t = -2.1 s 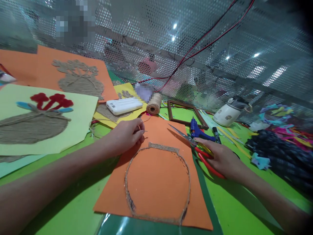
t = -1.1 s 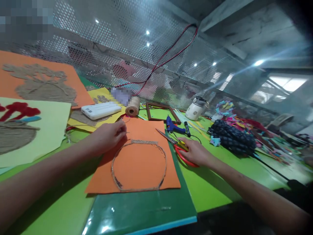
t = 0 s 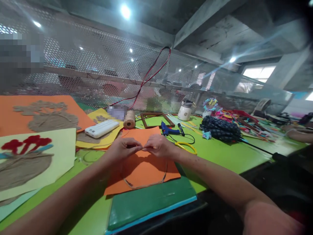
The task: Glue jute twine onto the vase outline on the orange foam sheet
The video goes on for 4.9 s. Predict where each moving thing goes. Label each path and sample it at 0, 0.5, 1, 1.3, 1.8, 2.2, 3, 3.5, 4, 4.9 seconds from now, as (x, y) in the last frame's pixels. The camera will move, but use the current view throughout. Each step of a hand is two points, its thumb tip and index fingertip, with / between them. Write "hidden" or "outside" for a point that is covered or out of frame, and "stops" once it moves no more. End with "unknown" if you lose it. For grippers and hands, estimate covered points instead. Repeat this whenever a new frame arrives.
blue hot glue gun: (168, 131) (168, 131) (167, 129) (167, 129) (175, 118) (163, 130) (166, 134) (165, 133) (163, 133) (152, 138)
loose jute twine strand: (142, 148) (139, 148) (129, 139) (130, 146) (128, 141) (129, 143) (129, 146) stops
left hand: (144, 147)/(143, 149) (138, 145)/(137, 149) (130, 139)/(128, 143) (130, 141)/(129, 143) (129, 141)/(127, 144) (129, 142)/(127, 145) (130, 141)/(127, 147) stops
right hand: (142, 150)/(144, 151) (143, 152)/(144, 150) (173, 132)/(168, 130) (171, 133)/(168, 127) (175, 123)/(173, 118) (166, 133)/(163, 137) (169, 137)/(172, 142) (167, 138)/(171, 142) (165, 139)/(171, 142) (155, 144)/(154, 146)

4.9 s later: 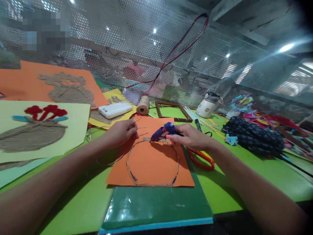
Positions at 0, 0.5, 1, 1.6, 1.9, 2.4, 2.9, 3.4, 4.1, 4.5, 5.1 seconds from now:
blue hot glue gun: (165, 131) (161, 131) (169, 131) (178, 129) (180, 129) (177, 129) (162, 130) (176, 128) (189, 112) (185, 122) (189, 124)
loose jute twine strand: (138, 134) (138, 134) (138, 134) (138, 133) (138, 133) (138, 133) (138, 134) (139, 133) (141, 132) (150, 140) (159, 140)
left hand: (139, 129)/(137, 134) (138, 129)/(136, 135) (139, 129)/(136, 133) (138, 129)/(136, 133) (138, 129)/(136, 133) (138, 130)/(136, 133) (138, 129)/(136, 133) (139, 131)/(136, 133) (141, 131)/(140, 134) (149, 138)/(150, 140) (154, 141)/(155, 142)
right hand: (167, 138)/(165, 140) (163, 138)/(163, 140) (172, 138)/(169, 139) (181, 136)/(182, 139) (184, 136)/(184, 139) (180, 136)/(179, 139) (163, 137)/(162, 140) (178, 136)/(178, 139) (186, 117)/(186, 113) (188, 127)/(188, 121) (163, 142)/(164, 143)

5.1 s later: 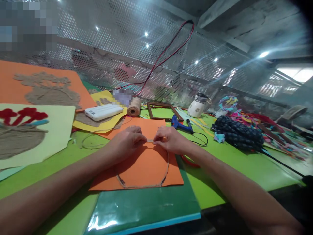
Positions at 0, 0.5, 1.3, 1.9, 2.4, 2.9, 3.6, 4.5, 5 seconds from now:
right hand: (153, 143)/(154, 145) (155, 142)/(155, 143) (164, 143)/(160, 143) (163, 142)/(157, 144) (163, 144)/(157, 146) (163, 142)/(159, 145) (160, 143)/(159, 148) stops

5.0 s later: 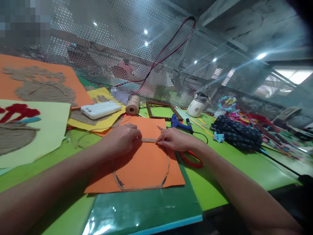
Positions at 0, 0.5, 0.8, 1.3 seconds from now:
loose jute twine strand: (144, 140) (132, 141) stops
left hand: (138, 140)/(139, 143) (126, 139)/(126, 144) stops
right hand: (159, 144)/(156, 146) (159, 143)/(156, 146) (159, 143)/(156, 146) (156, 140)/(151, 141)

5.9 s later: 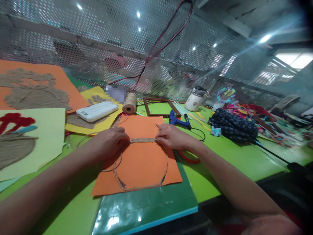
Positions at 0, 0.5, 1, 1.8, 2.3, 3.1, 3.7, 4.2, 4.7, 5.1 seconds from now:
red-handled scissors: (181, 152) (181, 152) (177, 140) (168, 144) (166, 145) (165, 145) (166, 145) (167, 137) (172, 136) (173, 137)
loose jute twine strand: (132, 142) (130, 142) (130, 141) (130, 142) (130, 143) (130, 143) (130, 143) (115, 133) (129, 136) (138, 142)
right hand: (157, 138)/(157, 143) (164, 130)/(166, 132) (191, 152)/(183, 137) (180, 145)/(165, 139) (174, 145)/(163, 141) (173, 143)/(164, 141) (175, 143)/(164, 142) (175, 141)/(164, 132) (177, 136)/(175, 125) (141, 145)/(142, 141)

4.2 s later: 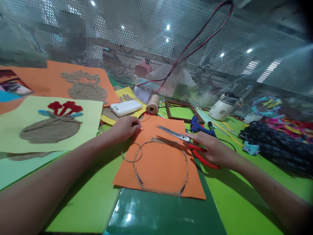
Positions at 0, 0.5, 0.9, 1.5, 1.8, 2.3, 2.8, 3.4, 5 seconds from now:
red-handled scissors: (189, 142) (195, 141) (196, 143) (200, 147) (200, 147) (200, 147) (200, 147) (200, 147) hidden
loose jute twine strand: (138, 128) (151, 133) (160, 141) (160, 140) (160, 136) (157, 136) (153, 130) (154, 131) (159, 125)
left hand: (140, 126)/(139, 130) (153, 132)/(151, 133) (162, 143)/(159, 143) (163, 137)/(161, 144) (160, 135)/(159, 140) (147, 137)/(151, 139) (153, 128)/(147, 135) (160, 129)/(154, 135) (139, 102)/(138, 106)
right hand: (198, 148)/(185, 136) (200, 143)/(199, 131) (163, 144)/(164, 140) (166, 143)/(163, 143) (163, 143)/(156, 138) (158, 148)/(153, 139) (154, 155)/(152, 127) (155, 159)/(154, 126) (177, 142)/(178, 142)

